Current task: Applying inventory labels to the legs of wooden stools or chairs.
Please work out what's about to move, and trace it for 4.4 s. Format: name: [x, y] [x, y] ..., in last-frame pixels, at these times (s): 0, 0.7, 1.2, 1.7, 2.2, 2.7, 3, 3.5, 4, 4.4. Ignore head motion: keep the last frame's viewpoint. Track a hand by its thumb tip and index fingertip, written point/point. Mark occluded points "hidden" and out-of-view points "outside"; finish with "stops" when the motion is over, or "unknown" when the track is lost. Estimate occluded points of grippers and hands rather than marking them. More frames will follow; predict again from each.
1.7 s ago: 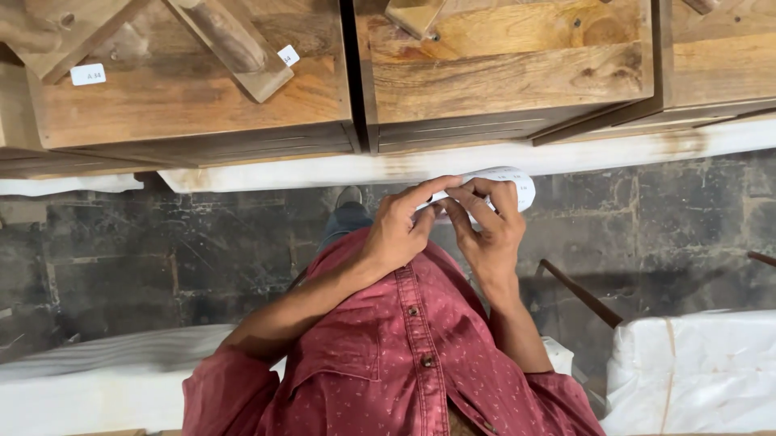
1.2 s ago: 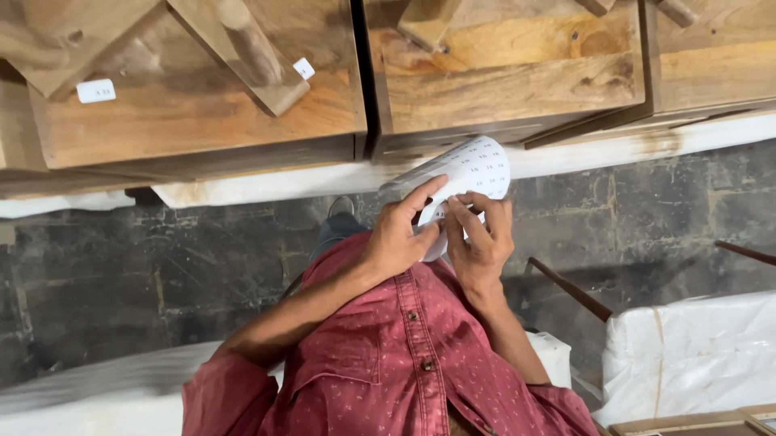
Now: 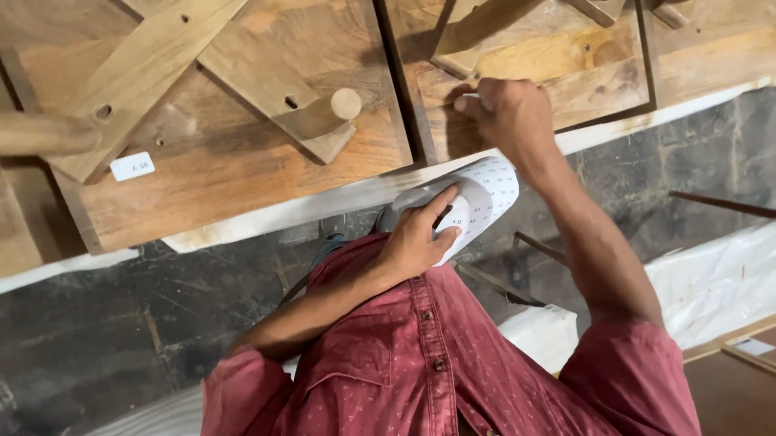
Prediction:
white label sheet: [475, 200] [469, 222] [483, 220] [517, 213] [525, 202] [536, 198] [533, 203] [541, 201] [540, 197] [541, 204]
small white label: [470, 98] [486, 112] stops
left hand: [458, 231]/[457, 185] [440, 237]/[474, 197] [460, 227]/[474, 191] [497, 220]/[525, 179] [507, 214]/[537, 176] [512, 210]/[533, 166] [517, 211]/[522, 160] [509, 210]/[510, 163] [506, 214]/[507, 166] [503, 216]/[509, 169]
right hand: [466, 95]/[484, 110] [483, 86]/[501, 109] [489, 229]/[498, 209] [517, 217]/[526, 203] [530, 208]/[537, 194] [536, 218]/[547, 206] [552, 207]/[559, 196] [601, 64]/[606, 22] [611, 56]/[602, 73] [606, 64]/[610, 91]

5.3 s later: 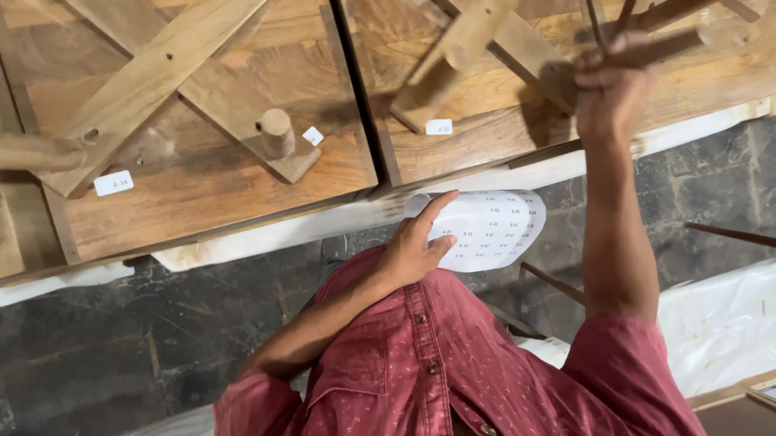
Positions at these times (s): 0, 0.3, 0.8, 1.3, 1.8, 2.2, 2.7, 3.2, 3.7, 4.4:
white label sheet: [485, 228] [486, 255] [480, 267] [473, 274] [502, 256] [474, 264] [466, 273] [449, 275] [409, 226] [402, 227]
wooden cross frame with legs: [489, 22] [509, 95] [514, 118] [514, 118] [514, 118] [514, 118] [553, 102] [546, 106] [541, 104] [539, 104]
left hand: [454, 239]/[455, 190] [458, 255]/[476, 219] [453, 270]/[466, 236] [462, 282]/[490, 239] [465, 273]/[466, 220] [452, 261]/[463, 192] [452, 254]/[474, 176] [440, 252]/[462, 178] [434, 250]/[455, 174] [437, 249]/[452, 174]
right hand: [591, 72]/[618, 47] [617, 142]/[656, 131] [543, 264]/[545, 252] [467, 277]/[474, 263] [490, 275]/[498, 268] [493, 192]/[487, 183] [481, 193]/[469, 183] [476, 196]/[456, 183] [496, 196]/[477, 197] [502, 189]/[484, 180]

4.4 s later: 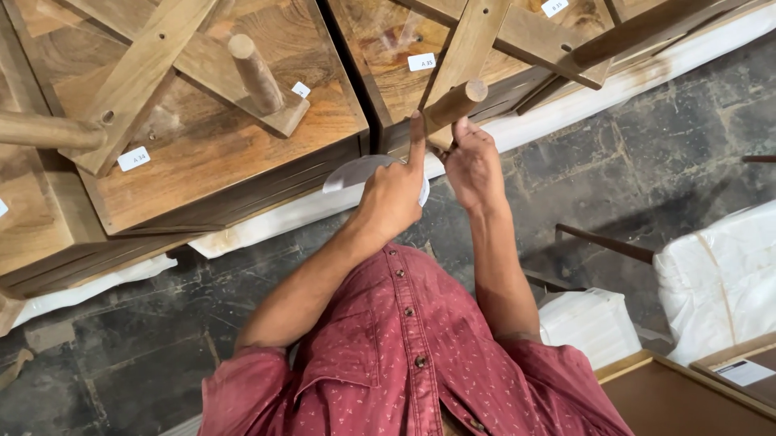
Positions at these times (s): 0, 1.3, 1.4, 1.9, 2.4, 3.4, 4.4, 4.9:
white label sheet: [370, 176] [410, 191] [396, 186] [488, 220] [610, 154] [564, 173] [549, 176] [547, 170]
wooden cross frame with legs: [483, 19] [473, 28] [477, 22] [523, 32] outside stops
left hand: [411, 196]/[409, 112] [401, 208]/[403, 126] [398, 215]/[409, 138] [477, 235]/[500, 215] [596, 171]/[601, 134] [546, 183]/[533, 141] [531, 188]/[515, 146] [530, 191]/[513, 148]
right hand: [462, 118]/[443, 114] [454, 145]/[454, 157] [473, 154]/[470, 165] [628, 90]/[669, 61] [603, 176]/[609, 147] [615, 87]/[602, 78] [631, 69]/[581, 56] [703, 65]/[652, 59]

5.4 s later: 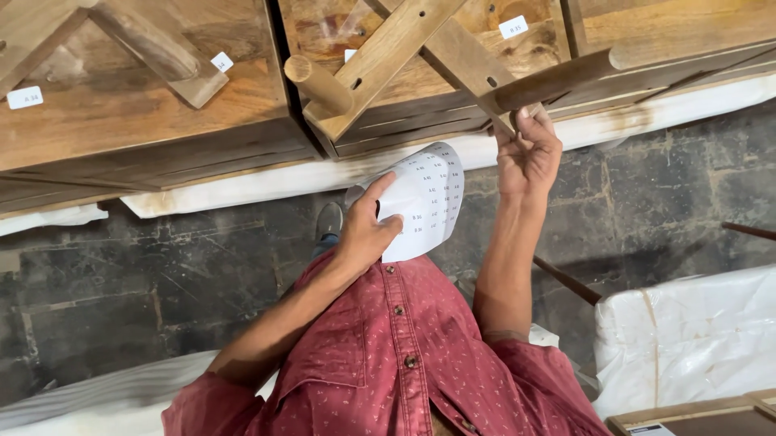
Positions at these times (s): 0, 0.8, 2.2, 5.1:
white label sheet: [420, 201] [417, 203] [416, 205] [404, 217]
left hand: [396, 219]/[391, 173] [396, 219]/[391, 174] [394, 220]/[391, 175] [387, 221]/[379, 184]
right hand: [522, 112]/[527, 89] [525, 125]/[548, 122] [519, 108]/[542, 93] unknown

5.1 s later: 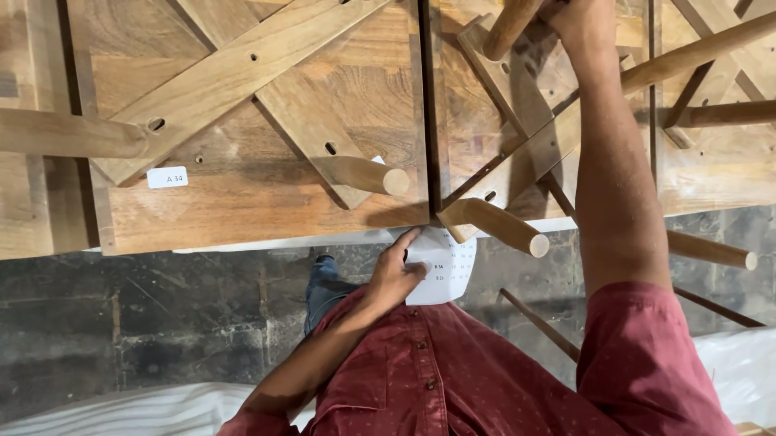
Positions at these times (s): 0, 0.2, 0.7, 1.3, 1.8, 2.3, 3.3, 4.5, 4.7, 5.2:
white label sheet: [440, 264] [442, 265] [441, 261] [440, 259] [437, 259] [440, 261] [474, 265] [491, 281] [494, 281] [525, 284]
wooden cross frame with legs: hidden [553, 142] [554, 147] [559, 149] [563, 137] [563, 137] [563, 137] [615, 151] [603, 125] [610, 112]
left hand: [424, 266]/[417, 227] [427, 267]/[421, 228] [427, 264]/[419, 224] [426, 262]/[419, 224] [425, 264]/[417, 225] [425, 266]/[422, 227] [459, 271]/[460, 233] [481, 289]/[475, 250] [485, 290]/[478, 251] [498, 293]/[509, 270]

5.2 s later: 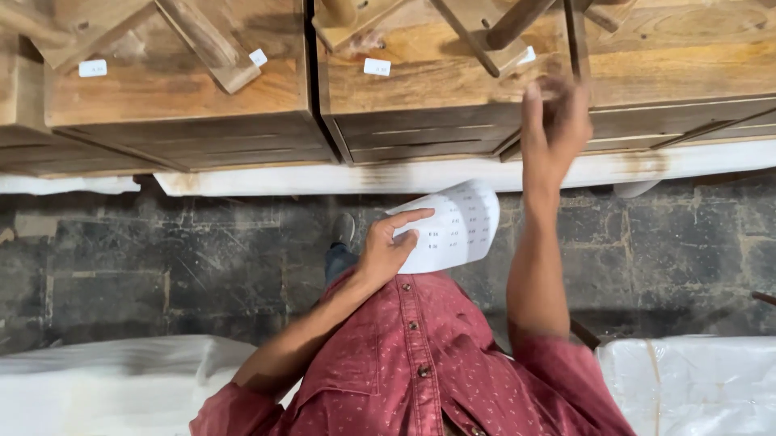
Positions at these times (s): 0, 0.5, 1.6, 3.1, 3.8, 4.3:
white label sheet: [447, 226] [493, 224] [493, 206] [472, 179] [477, 182] [487, 189]
small white label: hidden hidden hidden [504, 66] [506, 70] [533, 77]
left hand: [417, 235]/[429, 211] [461, 235]/[465, 195] [478, 220]/[503, 180] [454, 199]/[460, 158] [455, 198]/[465, 156] [464, 189]/[484, 172]
right hand: [526, 91]/[542, 78] [545, 240]/[585, 211] [488, 217]/[496, 199] [509, 54]/[529, 72] [512, 51]/[529, 73] [541, 171]/[555, 175]

